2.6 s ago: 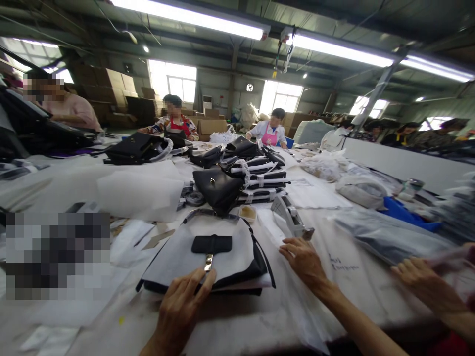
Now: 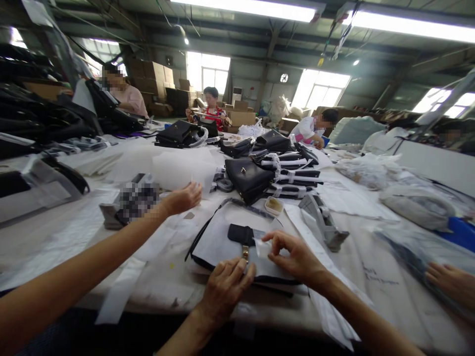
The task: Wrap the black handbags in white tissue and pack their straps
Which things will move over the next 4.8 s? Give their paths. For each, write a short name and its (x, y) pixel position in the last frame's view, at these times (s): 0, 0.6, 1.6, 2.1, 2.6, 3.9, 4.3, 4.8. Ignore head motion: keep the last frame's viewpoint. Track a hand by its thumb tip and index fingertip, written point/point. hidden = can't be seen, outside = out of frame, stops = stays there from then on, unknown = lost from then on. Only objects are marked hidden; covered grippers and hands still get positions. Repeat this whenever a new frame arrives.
white tissue strip: (261, 245) (261, 255) (257, 244) (256, 246) (256, 245) (262, 241) (261, 242) (263, 254)
left hand: (248, 276)/(255, 266) (247, 272)/(259, 263) (239, 265)/(255, 257) (241, 267)/(254, 258) (242, 268)/(254, 259) (260, 251)/(253, 255) (260, 255)/(257, 258) (261, 255)/(261, 252)
right hand: (273, 256)/(277, 257) (261, 342)/(255, 346) (292, 355)/outside (258, 229)/(261, 234) (262, 227)/(265, 234) (262, 280)/(254, 262) (271, 245)/(264, 246) (262, 234)/(266, 241)

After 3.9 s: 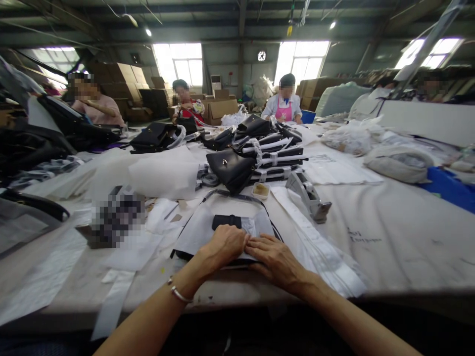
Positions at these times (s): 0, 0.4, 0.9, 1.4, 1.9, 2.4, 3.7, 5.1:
white tissue strip: (249, 228) (247, 229) (251, 240) (248, 231) (250, 234) (252, 234) (251, 238) (256, 249)
left hand: (246, 238)/(241, 244) (246, 242)/(244, 246) (248, 243)/(247, 239) (256, 256)/(255, 253) (262, 277)/(256, 260) (261, 277)/(261, 261) (260, 276)/(253, 269) (247, 270)/(256, 274)
right hand: (250, 266)/(240, 250) (252, 231)/(247, 233) (248, 222)/(254, 227) (253, 241)/(248, 229) (277, 275)/(272, 267) (282, 297)/(269, 294) (257, 241)/(261, 256) (271, 272)/(256, 272)

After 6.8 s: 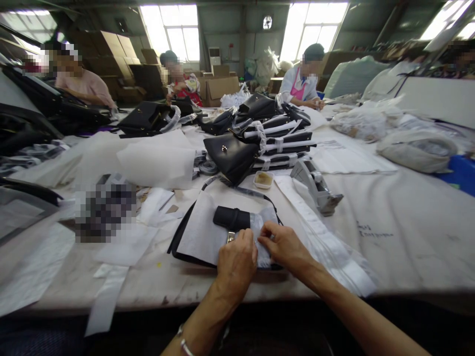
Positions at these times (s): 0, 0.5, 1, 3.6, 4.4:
white tissue strip: (258, 234) (259, 241) (257, 259) (332, 284) (234, 259)
left hand: (249, 241)/(251, 245) (268, 265)/(262, 260) (272, 275)/(266, 258) (267, 269)/(267, 254) (272, 272)/(265, 259)
right hand: (261, 238)/(264, 242) (263, 238)/(263, 242) (262, 246)/(265, 251) (341, 209)/(337, 213) (261, 244)/(262, 245)

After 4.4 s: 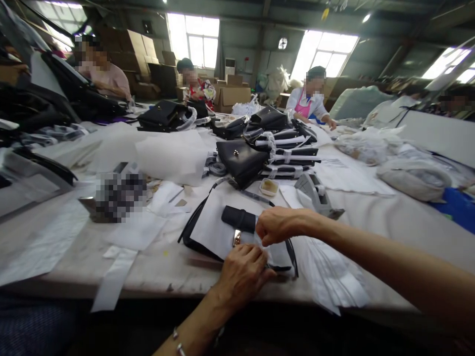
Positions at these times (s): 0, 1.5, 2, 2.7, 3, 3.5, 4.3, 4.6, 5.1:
black handbag covered in white tissue: (237, 231) (239, 230) (242, 229) (252, 230) (253, 231) (253, 233) (253, 231) (248, 236) (241, 234)
white tissue strip: (260, 241) (261, 228) (275, 234) stops
left hand: (275, 271)/(269, 259) (266, 267)/(269, 255) (208, 257)/(220, 238) (221, 259)/(233, 246) (221, 263)/(233, 249) (224, 266)/(231, 248) (229, 254)/(236, 239) (223, 259)/(231, 245) (216, 261)/(228, 249)
right hand: (268, 243)/(268, 245) (252, 260)/(245, 235) (264, 259)/(245, 239) (254, 259)/(236, 244) (248, 259)/(234, 247) (250, 259)/(233, 249) (248, 244)/(237, 241) (240, 260)/(235, 254) (266, 192)/(265, 183)

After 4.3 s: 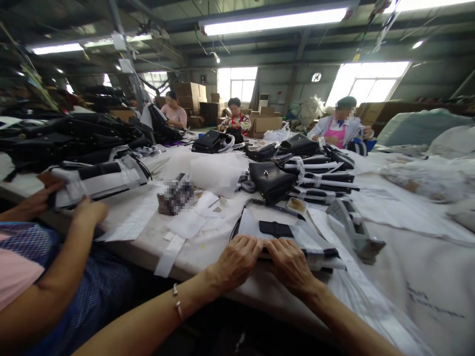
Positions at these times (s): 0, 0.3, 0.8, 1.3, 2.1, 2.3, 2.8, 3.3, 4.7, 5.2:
black handbag covered in white tissue: (279, 239) (274, 243) (268, 238) (269, 239) (272, 238) (270, 238) (263, 241) (263, 240) (269, 228) (267, 228)
white tissue strip: hidden hidden hidden hidden (343, 252) (353, 260) (271, 261) (252, 244) (235, 234) (235, 227)
left hand: (256, 254)/(263, 243) (252, 256)/(259, 245) (246, 256)/(256, 249) (247, 256)/(255, 250) (244, 254)/(257, 248) (245, 254)/(257, 248) (247, 257)/(256, 250) (242, 253)/(250, 241) (228, 247)/(234, 237) (225, 246)/(232, 236)
right hand: (274, 251)/(264, 246) (265, 264)/(261, 257) (294, 211)/(293, 203) (307, 215)/(307, 214) (342, 242)/(341, 246) (343, 237)/(347, 241) (270, 224)/(277, 228) (251, 214)/(252, 202) unknown

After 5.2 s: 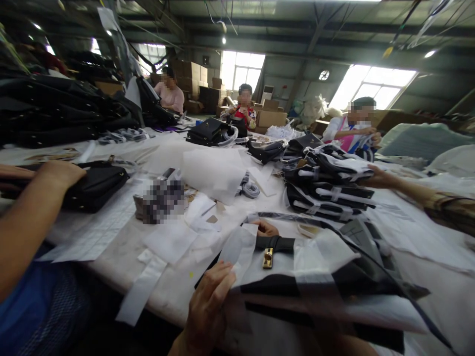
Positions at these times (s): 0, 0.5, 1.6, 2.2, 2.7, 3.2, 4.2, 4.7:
black handbag covered in white tissue: (286, 269) (272, 242) (289, 273) (291, 274) (292, 278) (290, 275) (292, 275) (294, 271)
white tissue strip: (239, 261) (236, 266) (258, 290) (259, 288) (262, 292) (260, 284) (260, 280) (263, 265)
left hand: (223, 290)/(236, 278) (228, 269)/(235, 256) (241, 295)/(264, 288) (239, 301)/(269, 288) (249, 301)/(271, 289) (241, 302)/(270, 288) (240, 307)/(272, 289) (248, 289)/(274, 280)

